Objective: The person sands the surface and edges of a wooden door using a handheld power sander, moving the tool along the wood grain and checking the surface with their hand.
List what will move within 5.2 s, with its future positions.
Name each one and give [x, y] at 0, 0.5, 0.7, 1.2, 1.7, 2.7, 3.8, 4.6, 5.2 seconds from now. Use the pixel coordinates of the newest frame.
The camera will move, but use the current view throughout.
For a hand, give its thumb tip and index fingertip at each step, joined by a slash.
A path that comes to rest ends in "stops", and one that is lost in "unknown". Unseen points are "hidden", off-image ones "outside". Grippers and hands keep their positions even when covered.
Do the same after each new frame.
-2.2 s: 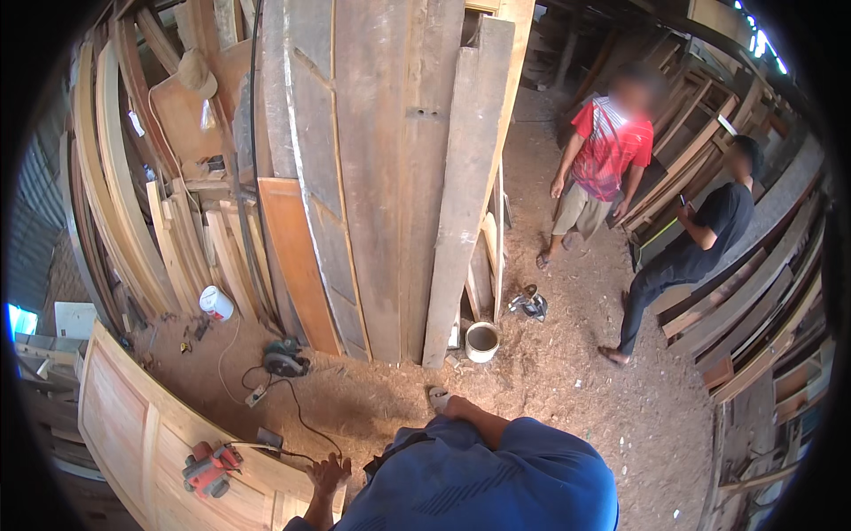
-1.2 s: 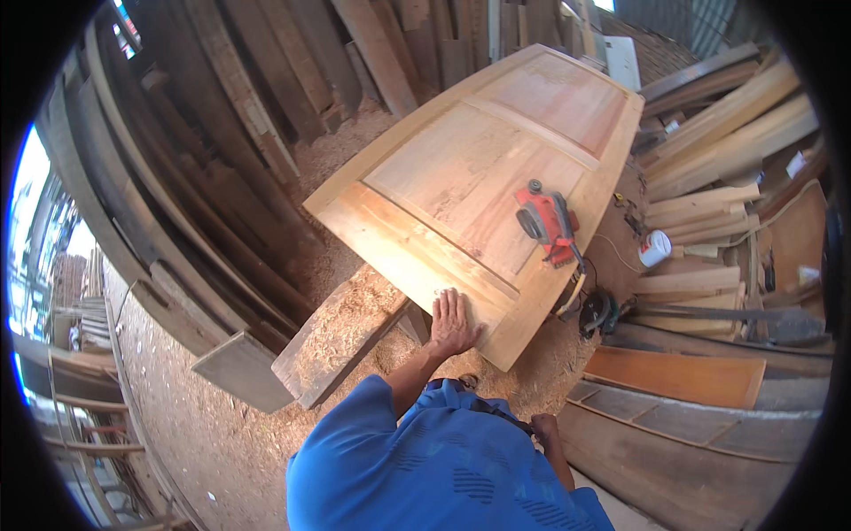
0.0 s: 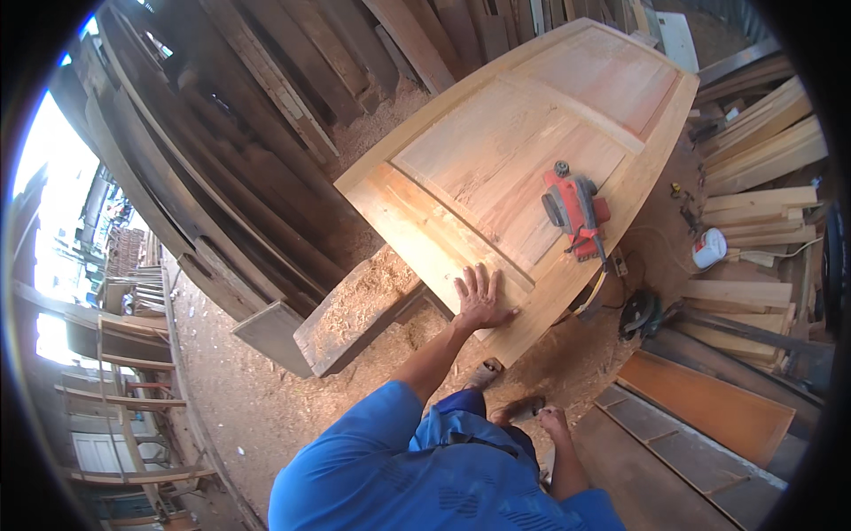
right hand: [542, 411]/[541, 416] [498, 444]/[500, 447] [468, 450]/[484, 453] [439, 471]/[456, 473] [447, 477]/[461, 479] [451, 465]/[463, 467] [591, 373]/[589, 375] [583, 240]/[595, 217] [593, 234]/[612, 220]

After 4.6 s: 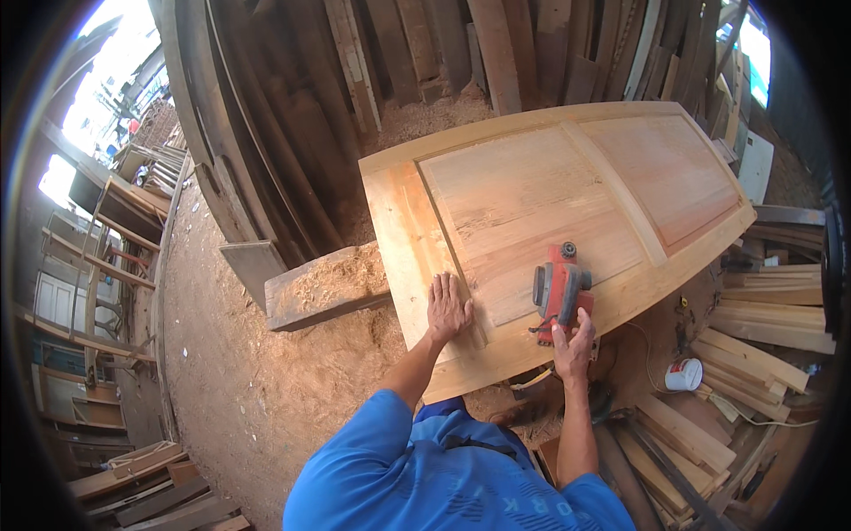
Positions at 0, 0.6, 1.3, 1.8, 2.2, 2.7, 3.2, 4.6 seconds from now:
red and grey corded power planer: [561, 291] [569, 296] [572, 298] [566, 293] [552, 304] [494, 366] [469, 356] [428, 227]
left hand: [468, 300]/[448, 275] [422, 210]/[406, 192] [419, 179]/[408, 164] [439, 272]/[428, 246] [482, 398]/[482, 365] [411, 354]/[415, 354] [412, 360]/[427, 362] [490, 400]/[498, 398]
right hand: [558, 327]/[582, 310] [573, 324]/[598, 319] [580, 333]/[598, 328] [571, 298]/[579, 291] [553, 304]/[557, 296] [505, 368]/[503, 376] [470, 362]/[472, 370] [421, 208]/[431, 234]

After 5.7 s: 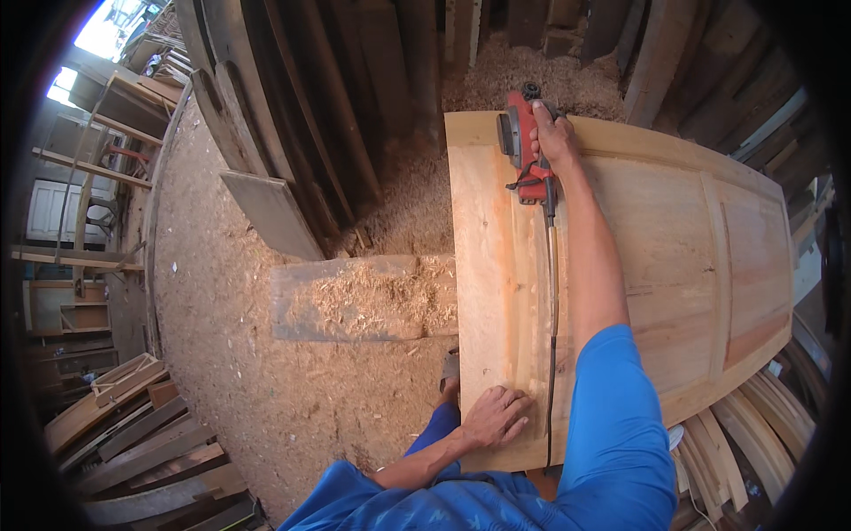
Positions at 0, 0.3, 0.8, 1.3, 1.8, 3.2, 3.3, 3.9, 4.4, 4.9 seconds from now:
red and grey corded power planer: [531, 145] [538, 194] [543, 391] [513, 461] [513, 385] [505, 169] [516, 209] [605, 442] [628, 508] [639, 516]
left hand: [524, 420]/[530, 398] [520, 420]/[513, 410] [454, 407]/[446, 397] [451, 403]/[472, 404] [448, 360]/[473, 364] [468, 365]/[467, 367] [468, 363]/[467, 366] [469, 400]/[464, 385] [515, 412]/[479, 374] [507, 390]/[469, 361]
right hand: [533, 104]/[532, 134] [546, 162]/[541, 196] [553, 385]/[540, 387] [511, 481]/[506, 472] [510, 389]/[508, 379] [505, 137]/[510, 171] [520, 180]/[522, 215] [622, 448]/[610, 444] [641, 510]/[631, 508] [650, 520]/[641, 518]

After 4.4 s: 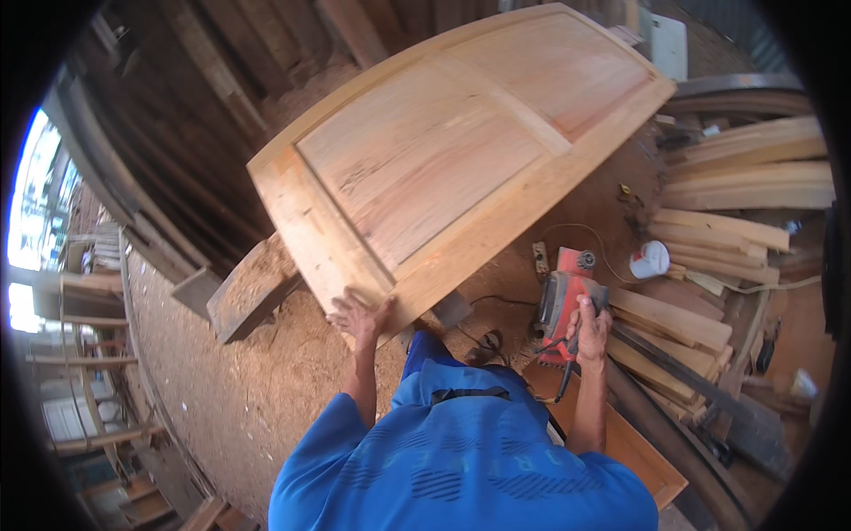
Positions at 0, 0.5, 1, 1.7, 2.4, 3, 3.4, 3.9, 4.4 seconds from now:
red and grey corded power planer: [569, 305] [608, 309] [607, 222] [597, 184] [673, 186] [714, 181] [709, 155] [717, 119] [727, 68]
left hand: [393, 300]/[343, 287] [381, 290]/[340, 287] [365, 262]/[333, 268] [364, 257]/[334, 261] [588, 179]/[579, 153] [588, 172]/[579, 141] [599, 154]/[593, 129] [670, 105]/[662, 96] [716, 73]/[715, 87]
right hand: [586, 296]/[578, 305] [627, 304]/[616, 312] [619, 214]/[611, 226] [613, 176]/[603, 183] [681, 184]/[674, 191] [719, 179]/[715, 186] [714, 152]/[711, 158] [721, 117]/[719, 123] [744, 84]/[734, 77]

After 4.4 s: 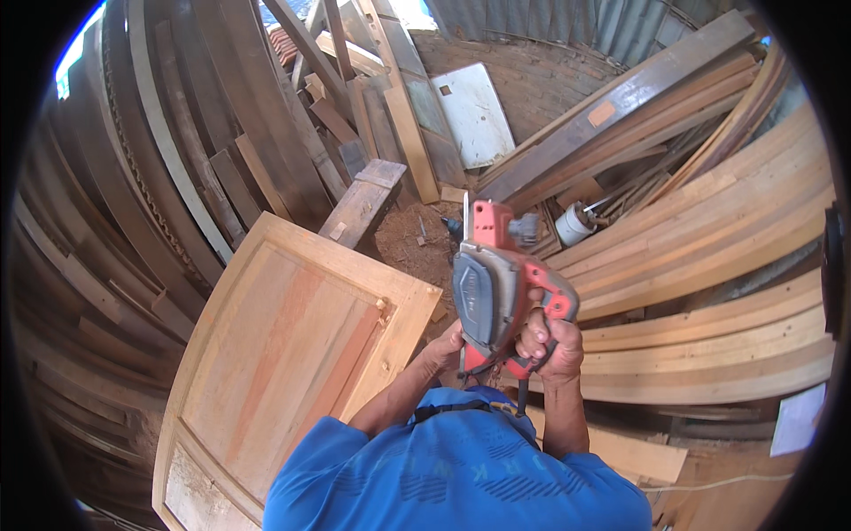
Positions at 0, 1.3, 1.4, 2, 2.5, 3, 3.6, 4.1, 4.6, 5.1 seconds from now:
red and grey corded power planer: [503, 288] [458, 295] [458, 297] [468, 294] [469, 298] [467, 302] [485, 271] [491, 309] [473, 336] [471, 349]
left hand: [462, 337]/[497, 309] [446, 319]/[451, 275] [447, 318]/[452, 278] [442, 308]/[446, 268] [439, 307]/[447, 268] [453, 311]/[462, 269] [385, 292]/[361, 266] [405, 298]/[373, 280] [379, 276]/[356, 271] [368, 268]/[352, 268]

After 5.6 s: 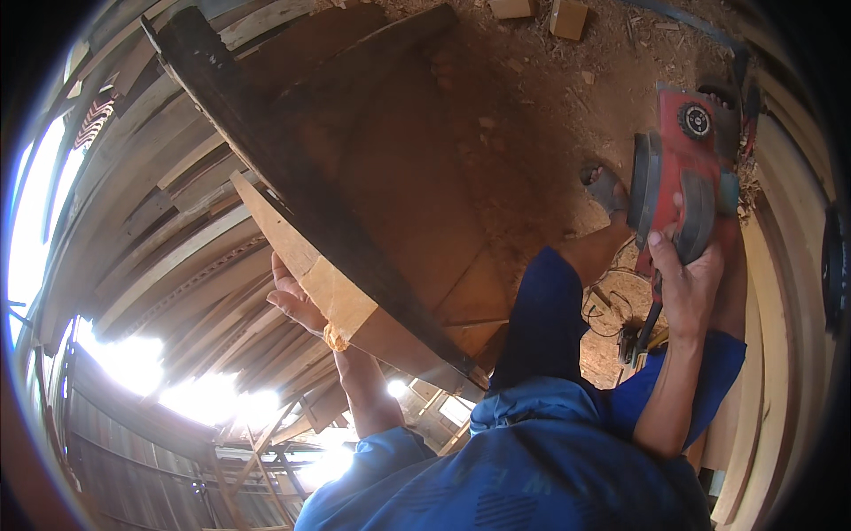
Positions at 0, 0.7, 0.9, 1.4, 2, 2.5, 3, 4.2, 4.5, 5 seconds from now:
red and grey corded power planer: [681, 182] [633, 357] [267, 460] [278, 366] [327, 331] [285, 299] [278, 289] [260, 238] [255, 225] [245, 217]
left hand: [270, 297]/[285, 243] [556, 360]/[474, 297] [493, 394]/[409, 328] [392, 260]/[382, 266] [391, 267]/[384, 267] [387, 269]/[385, 268] [389, 265]/[385, 267] [483, 388]/[496, 358] [436, 357]/[444, 339] [326, 232]/[334, 239]
right hand: [656, 235]/[673, 199] [581, 409]/[618, 362] [335, 506]/[365, 496] [279, 440]/[343, 408] [344, 400]/[377, 366] [283, 321]/[297, 285] [272, 314]/[292, 269] [252, 245]/[264, 230] [245, 232]/[257, 219] [236, 225]/[245, 213]

